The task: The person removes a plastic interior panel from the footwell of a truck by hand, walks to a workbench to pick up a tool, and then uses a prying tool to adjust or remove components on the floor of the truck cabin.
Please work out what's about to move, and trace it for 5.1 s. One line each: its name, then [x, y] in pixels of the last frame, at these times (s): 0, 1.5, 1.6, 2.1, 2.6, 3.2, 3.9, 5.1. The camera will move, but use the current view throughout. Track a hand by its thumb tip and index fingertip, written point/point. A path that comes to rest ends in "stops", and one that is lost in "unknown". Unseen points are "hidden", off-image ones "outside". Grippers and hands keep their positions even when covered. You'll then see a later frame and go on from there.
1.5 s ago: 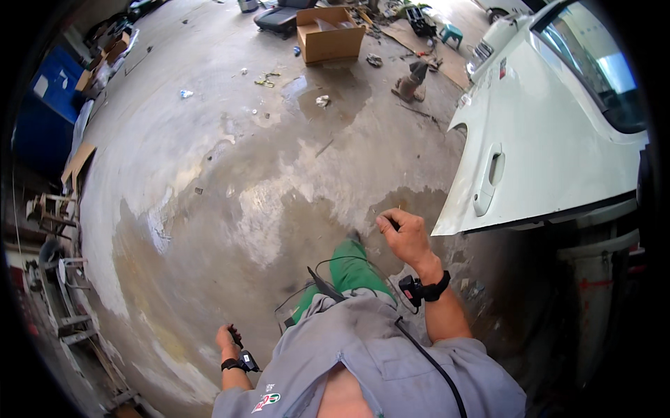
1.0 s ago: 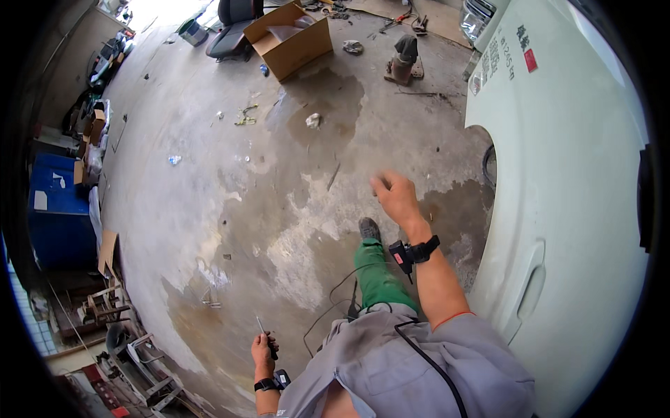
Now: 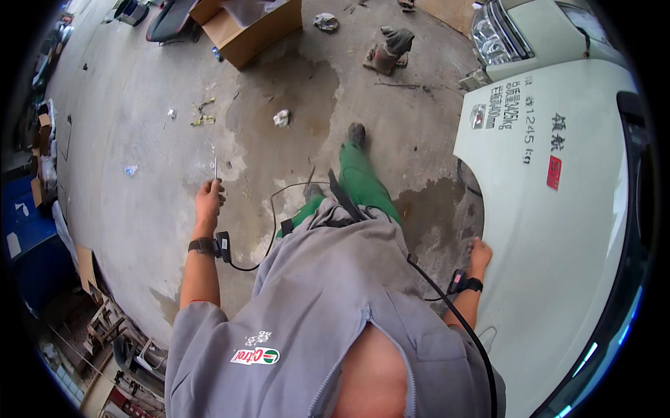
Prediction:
black-handled screwdriver: [216, 180] outside outside outside outside hidden hidden hidden
left hand: [217, 183]/[221, 184] outside outside outside unknown
right hand: [476, 236]/[470, 242] outside outside outside outside unknown

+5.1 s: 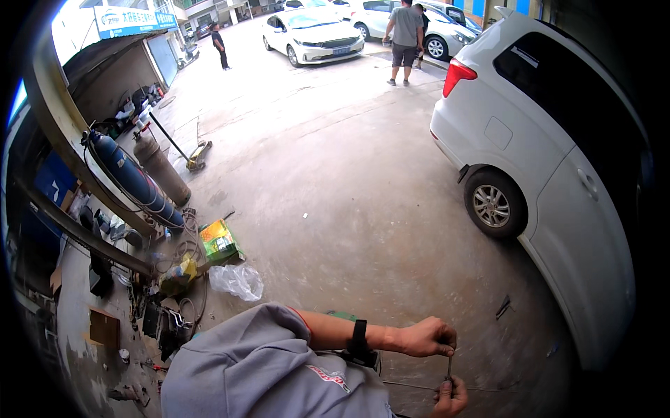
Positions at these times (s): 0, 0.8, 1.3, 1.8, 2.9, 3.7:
black-handled screwdriver: [449, 377] [519, 371] [539, 402] hidden hidden hidden
left hand: [451, 352]/[448, 349] [529, 346]/[531, 346] [550, 307]/[548, 307] [530, 321]/[531, 319] unknown
right hand: [448, 379]/[446, 376] [515, 372]/[517, 376] [539, 401]/[537, 403] unknown

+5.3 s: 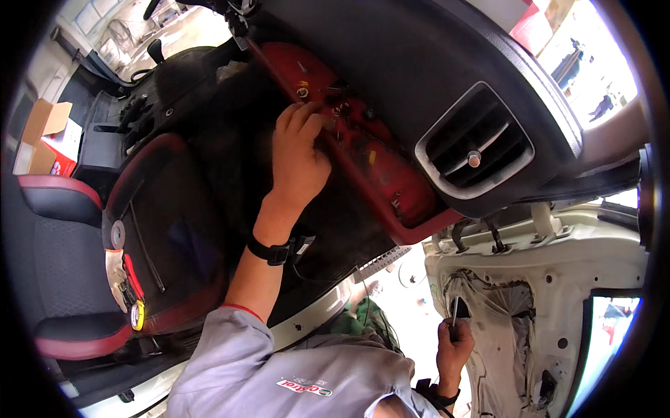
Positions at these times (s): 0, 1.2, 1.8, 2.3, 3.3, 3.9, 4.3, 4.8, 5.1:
black-handled screwdriver: [453, 324] [438, 309] [438, 311] [435, 314] [433, 308] [424, 311] [424, 313] [416, 315] [419, 317]
left hand: [310, 144]/[327, 121] [399, 209]/[394, 195] [405, 197]/[408, 182] [314, 101]/[311, 96] [351, 178]/[361, 197] [409, 313]/[407, 309] [406, 321]/[408, 314] [402, 320]/[399, 312] [403, 321]/[399, 317]
right hand: [441, 326]/[444, 325] [427, 309]/[430, 307] [428, 313]/[430, 313] [425, 315]/[427, 316] [421, 311]/[425, 310] [406, 322]/[411, 314] [411, 322]/[414, 317] [403, 324]/[406, 319] [404, 326]/[408, 321]

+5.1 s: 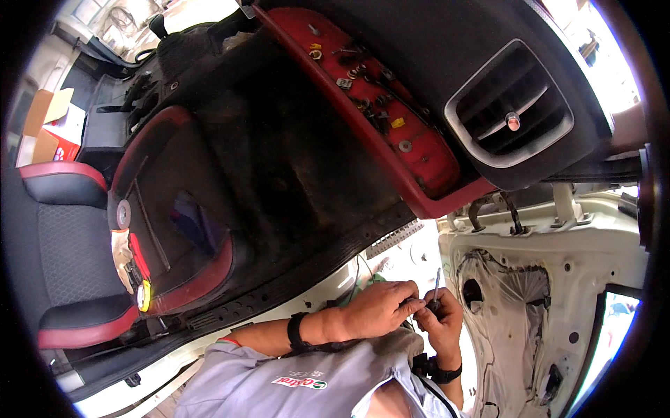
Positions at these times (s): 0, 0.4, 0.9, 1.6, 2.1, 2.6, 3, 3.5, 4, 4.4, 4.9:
black-handled screwdriver: [434, 299] [434, 298] [440, 304] [443, 299] [442, 302] [436, 327] [447, 347] [448, 417] outside outside outside
left hand: [419, 303]/[414, 298] [403, 274]/[411, 272] [409, 106]/[402, 94] [425, 284]/[423, 274] [424, 317]/[424, 307] [423, 329]/[423, 323] [424, 348]/[435, 348] [439, 407]/[443, 405] outside outside outside
right hand: [419, 308]/[423, 302] [423, 306]/[423, 302] [423, 314]/[428, 309] [430, 303]/[429, 302] [434, 301]/[428, 300] [430, 322]/[427, 318] [434, 351]/[433, 346] [444, 417]/[442, 413] outside outside outside

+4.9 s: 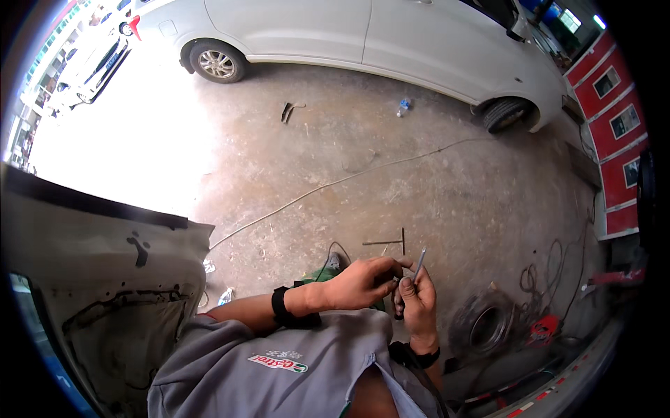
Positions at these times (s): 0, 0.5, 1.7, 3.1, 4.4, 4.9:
black-handled screwdriver: [414, 279] [383, 156] [170, 86] [78, 285] [101, 391] [108, 403]
left hand: [395, 285]/[399, 274] [375, 165]/[377, 151] [156, 93]/[157, 92] [74, 298]/[76, 295] [101, 398]/[101, 395] [110, 410]/[109, 407]
right hand: [406, 275]/[401, 265] [374, 151]/[367, 156] [163, 83]/[165, 91] [76, 285]/[80, 283] [101, 392]/[102, 389] [107, 404]/[106, 401]

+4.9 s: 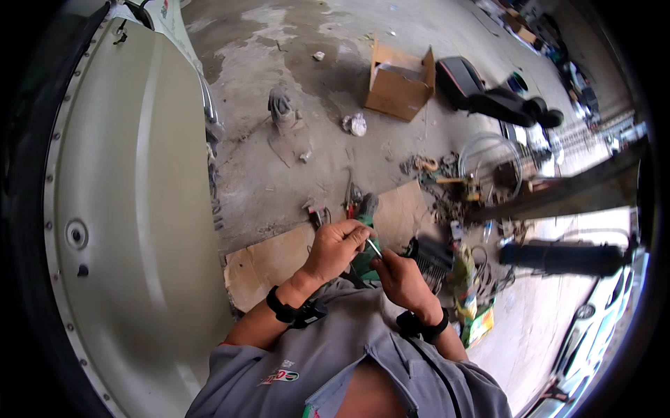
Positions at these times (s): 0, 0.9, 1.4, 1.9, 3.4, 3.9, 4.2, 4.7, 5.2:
black-handled screwdriver: [379, 254] [365, 18] outside outside outside outside outside outside outside
left hand: [366, 229]/[374, 235] [352, 3]/[358, 8] outside outside outside outside outside outside outside
right hand: [376, 263]/[383, 266] [361, 18]/[363, 27] outside outside outside outside outside outside outside

